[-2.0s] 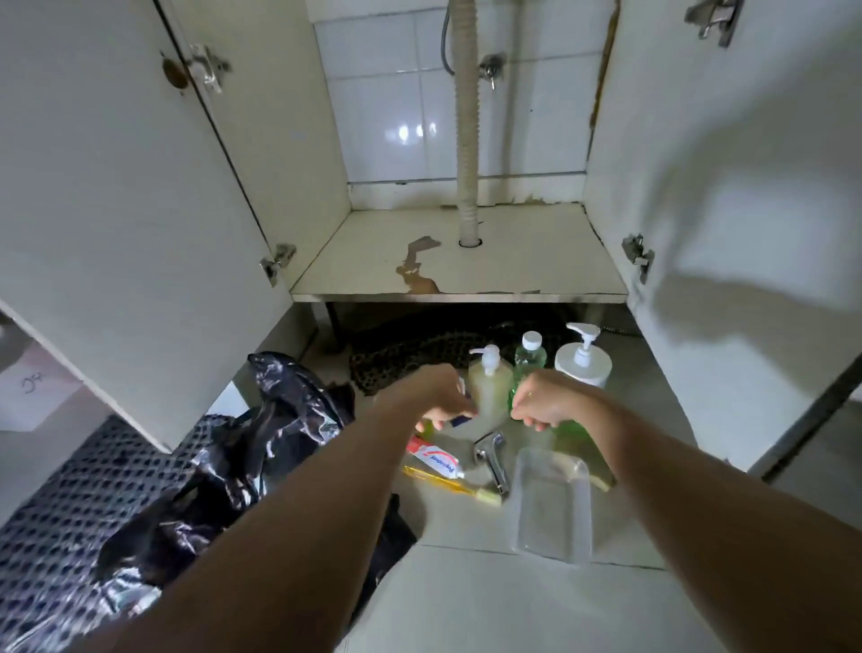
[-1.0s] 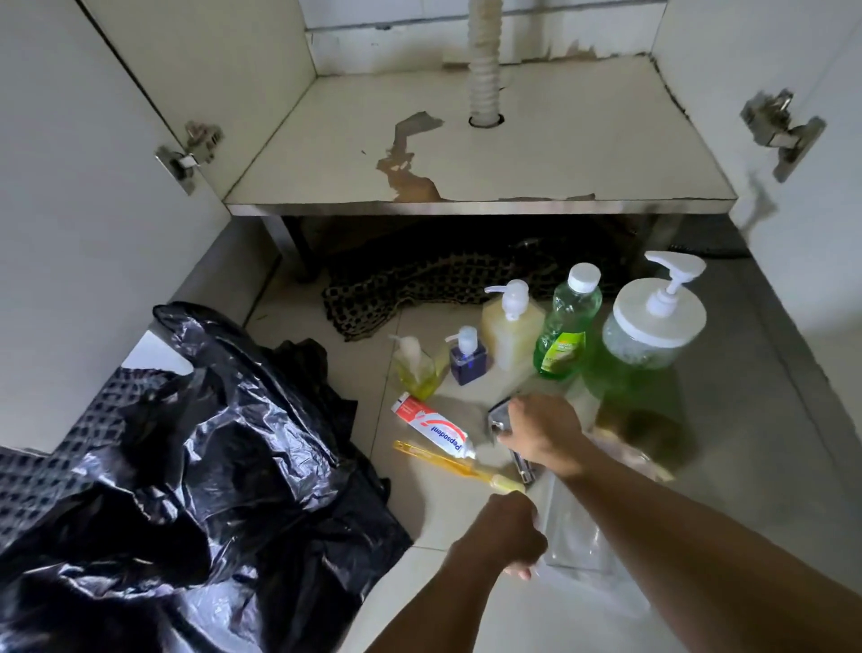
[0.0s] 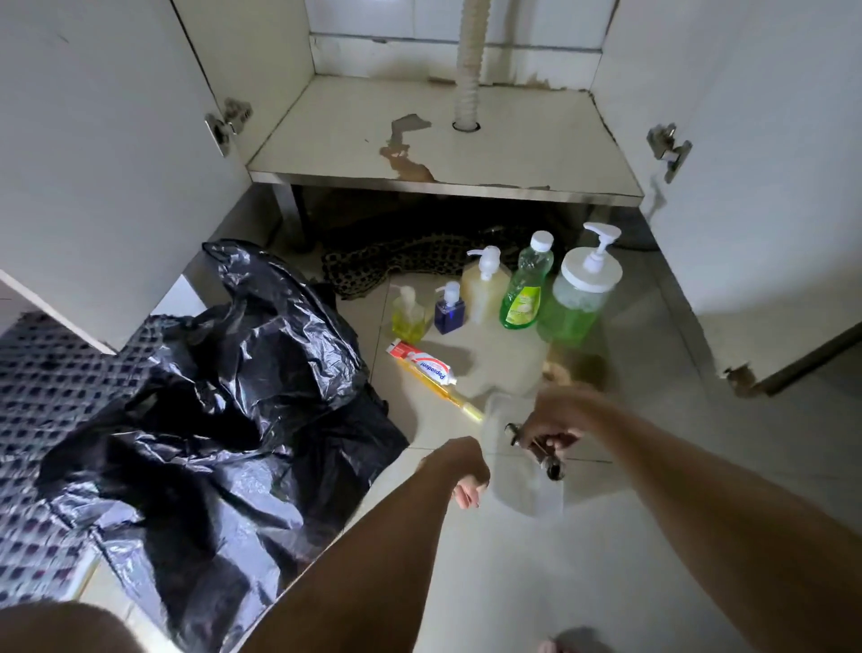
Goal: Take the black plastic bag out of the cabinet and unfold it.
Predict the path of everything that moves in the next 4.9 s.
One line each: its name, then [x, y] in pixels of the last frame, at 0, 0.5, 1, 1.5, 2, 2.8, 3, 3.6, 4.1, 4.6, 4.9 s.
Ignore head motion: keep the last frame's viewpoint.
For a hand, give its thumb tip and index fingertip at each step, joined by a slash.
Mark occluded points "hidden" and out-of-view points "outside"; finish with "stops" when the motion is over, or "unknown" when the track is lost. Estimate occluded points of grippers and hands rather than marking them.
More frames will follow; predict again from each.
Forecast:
clear plastic container: [523, 460] [524, 466] [511, 481] [511, 481] [518, 493] [530, 503] [530, 500] [534, 474] [538, 483] [508, 442] [543, 224]
chrome spray nozzle: [536, 450] [523, 480] [529, 491] [529, 491] [529, 491] [529, 491] [529, 491] [529, 491] [529, 491] [522, 451] [588, 231]
red and white toothpaste tube: [422, 362] [422, 362] [420, 362] [414, 363] [428, 312] [497, 427] [513, 427] [517, 467] [524, 471] [502, 431] [535, 204]
yellow toothbrush: [442, 389] [442, 389] [421, 377] [420, 380] [433, 337] [512, 515] [504, 497] [507, 499] [507, 499] [477, 461] [481, 267]
left hand: [473, 484]/[473, 504] [471, 491]/[474, 509] [475, 496]/[471, 507] [474, 497]/[477, 508] [481, 500]/[479, 522] [487, 510]/[489, 522] [490, 516]/[490, 524] [492, 511]/[492, 525] [489, 479]/[486, 486] [453, 429]/[450, 450] [438, 185]/[431, 237]
right hand: [524, 447]/[536, 443] [518, 445]/[527, 445] [433, 389]/[446, 364] [434, 386]/[441, 373] [440, 348]/[450, 344] [508, 486]/[516, 485] [516, 474]/[520, 481] [520, 500]/[523, 508] [572, 479]/[591, 490] [557, 450]/[562, 451] [665, 202]/[654, 235]

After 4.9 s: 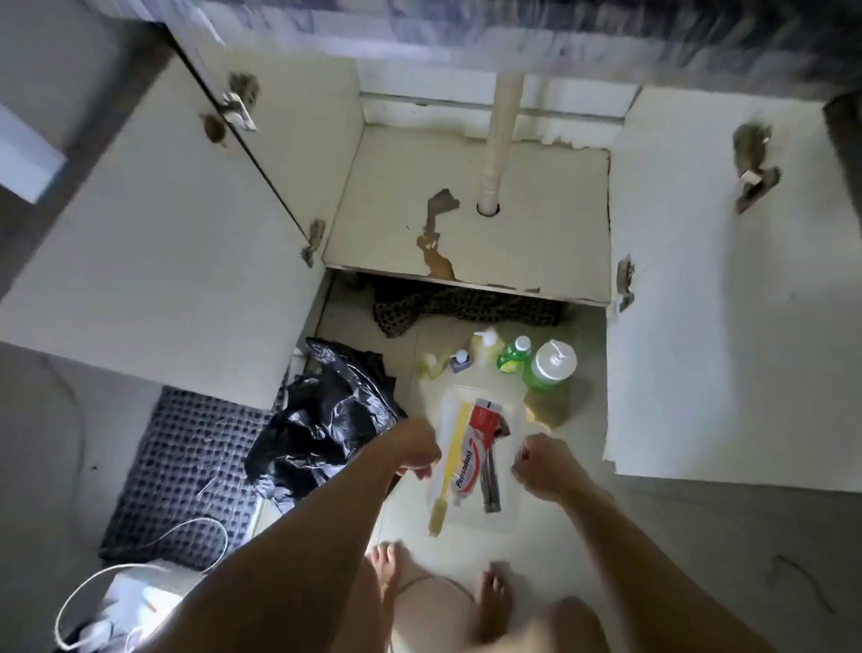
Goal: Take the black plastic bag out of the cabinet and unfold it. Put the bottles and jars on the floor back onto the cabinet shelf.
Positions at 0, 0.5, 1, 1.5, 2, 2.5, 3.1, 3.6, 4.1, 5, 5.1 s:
clear plastic container: [477, 455] [339, 239] outside outside outside outside outside hidden hidden hidden hidden
chrome spray nozzle: [492, 469] [371, 248] outside outside outside outside outside hidden hidden hidden hidden
red and white toothpaste tube: [474, 447] [337, 225] outside outside outside outside outside hidden hidden hidden hidden
yellow toothbrush: [450, 466] [286, 263] outside outside outside outside outside hidden hidden hidden hidden
large pump bottle of green soap: [550, 366] [550, 366] [550, 366] [550, 366] [550, 366] [550, 366] [550, 366] [550, 366] [553, 360] [573, 343] [576, 327]
left hand: [430, 456]/[427, 470] [222, 211]/[250, 230] outside outside outside outside [476, 298]/[475, 308] [518, 358]/[513, 348] [537, 392]/[540, 377] [556, 361]/[568, 332] [558, 345]/[571, 315]
right hand: [523, 465]/[522, 467] [422, 224]/[435, 240] outside outside outside outside [619, 369]/[620, 370] [562, 374]/[579, 372] [545, 377]/[556, 338] [563, 334]/[585, 328] [566, 316]/[590, 305]

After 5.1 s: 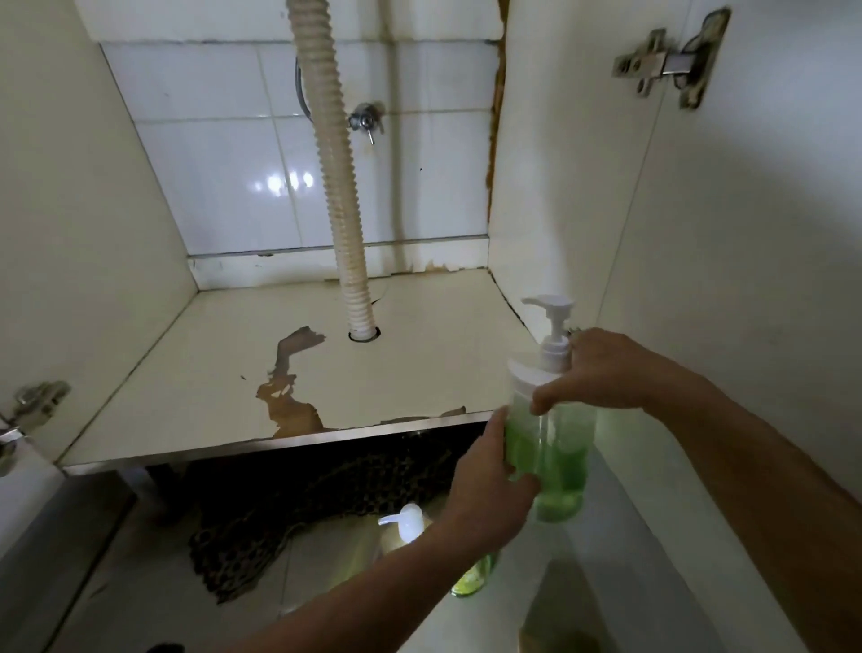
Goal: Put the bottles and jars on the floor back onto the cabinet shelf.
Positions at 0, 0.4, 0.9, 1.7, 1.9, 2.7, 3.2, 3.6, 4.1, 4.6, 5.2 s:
large pump bottle of green soap: [550, 424] [508, 345] [507, 299] [503, 275] stops
green dish soap bottle: [471, 572] [471, 572] [471, 572] [471, 572] [471, 572] [460, 542] [492, 493] [496, 340] [459, 295] [450, 286] [453, 279]
cream pump bottle: [405, 530] [405, 530] [405, 530] [405, 530] [405, 530] [417, 550] [431, 524] [433, 400] [404, 328] [403, 324] [406, 307]
left hand: [535, 476]/[530, 407] [504, 382]/[481, 328] [506, 345]/[490, 303] [450, 339]/[456, 309] [436, 404]/[438, 390] [429, 561]/[413, 488] [430, 535]/[433, 469] [430, 402]/[435, 323] [405, 328]/[411, 276] [412, 331]/[363, 275] [419, 328]/[388, 296]
right hand: [523, 407]/[552, 383] [480, 320]/[521, 288] [482, 271]/[519, 256] [494, 269]/[524, 251] [496, 329]/[499, 317] [467, 551]/[456, 503] [493, 483]/[492, 455] [492, 318]/[489, 292] [454, 275]/[450, 254] [429, 256]/[450, 236] [439, 248]/[453, 228]

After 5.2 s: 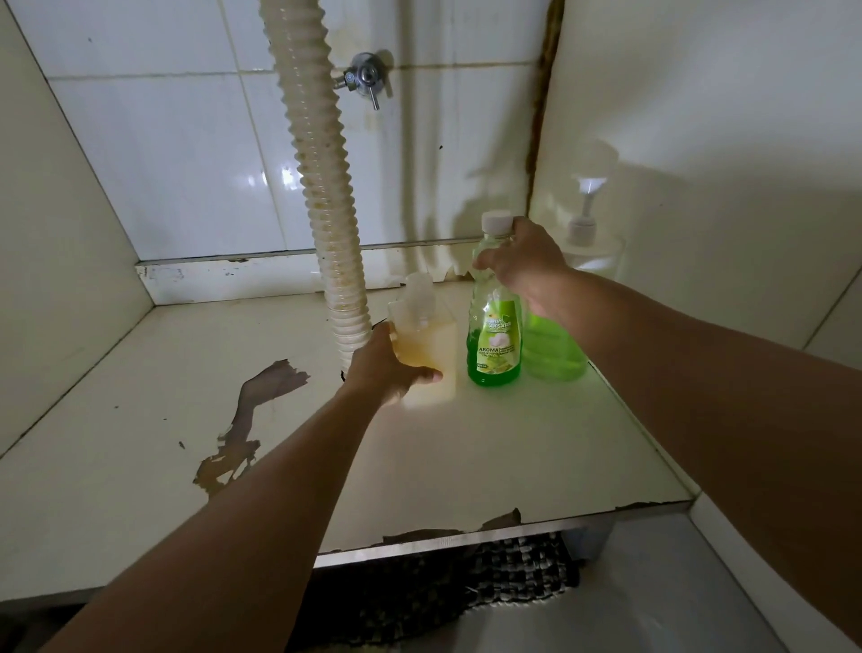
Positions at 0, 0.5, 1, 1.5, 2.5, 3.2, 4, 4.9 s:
small blue pump bottle: outside outside outside outside outside [367, 413] [367, 368] [370, 362]
small yellow pump bottle: outside outside outside outside outside [315, 430] [315, 380] [314, 373]
left hand: [442, 375]/[397, 325] [431, 422]/[388, 363] outside outside outside [324, 420]/[306, 373] [322, 385]/[288, 299] [444, 600]/[397, 505]
right hand: [473, 258]/[493, 227] [473, 240]/[521, 201] outside outside outside [375, 405]/[381, 372] [372, 363]/[382, 329] outside

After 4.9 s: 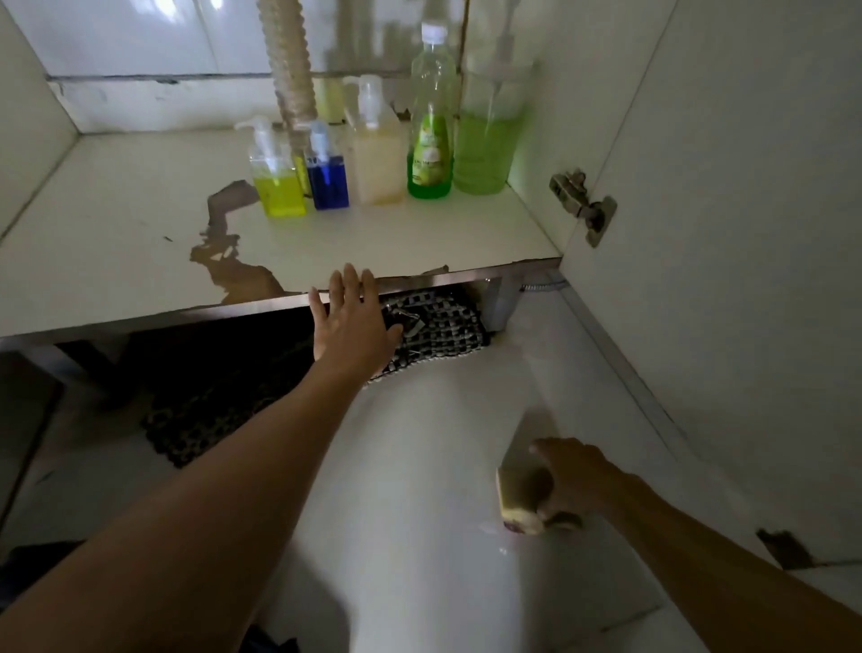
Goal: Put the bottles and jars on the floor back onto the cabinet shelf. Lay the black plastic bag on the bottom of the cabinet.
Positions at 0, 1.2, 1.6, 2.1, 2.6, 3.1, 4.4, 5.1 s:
worn sponge: [531, 498] [470, 235] [483, 229] stops
black plastic bag: outside outside outside outside outside outside [635, 611] outside
left hand: [398, 320]/[362, 266] [410, 327]/[363, 265] [366, 319]/[347, 270] [275, 482]/[271, 471] [298, 501]/[305, 478] outside/[62, 589] unknown
right hand: [535, 517]/[530, 440] [481, 249]/[460, 215] [372, 233]/[362, 212] [373, 491]/[370, 471] [381, 570]/[391, 546] outside unknown

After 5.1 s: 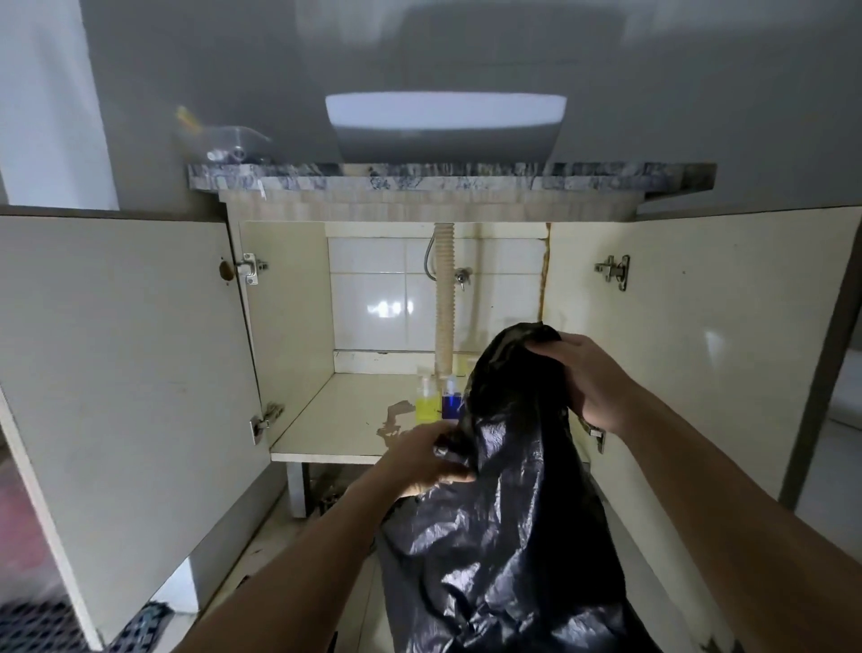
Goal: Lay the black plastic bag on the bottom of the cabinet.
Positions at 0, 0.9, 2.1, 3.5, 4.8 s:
black plastic bag: [512, 518] [442, 539] [507, 482] outside outside
black plastic bag: hidden hidden [328, 587] [328, 587] outside
left hand: [474, 479]/[468, 452] [435, 444]/[440, 437] [429, 424]/[427, 421] outside [189, 590]/[217, 545]
right hand: [520, 343]/[506, 348] [506, 457]/[512, 461] [591, 423]/[582, 419] outside [225, 554]/[231, 565]

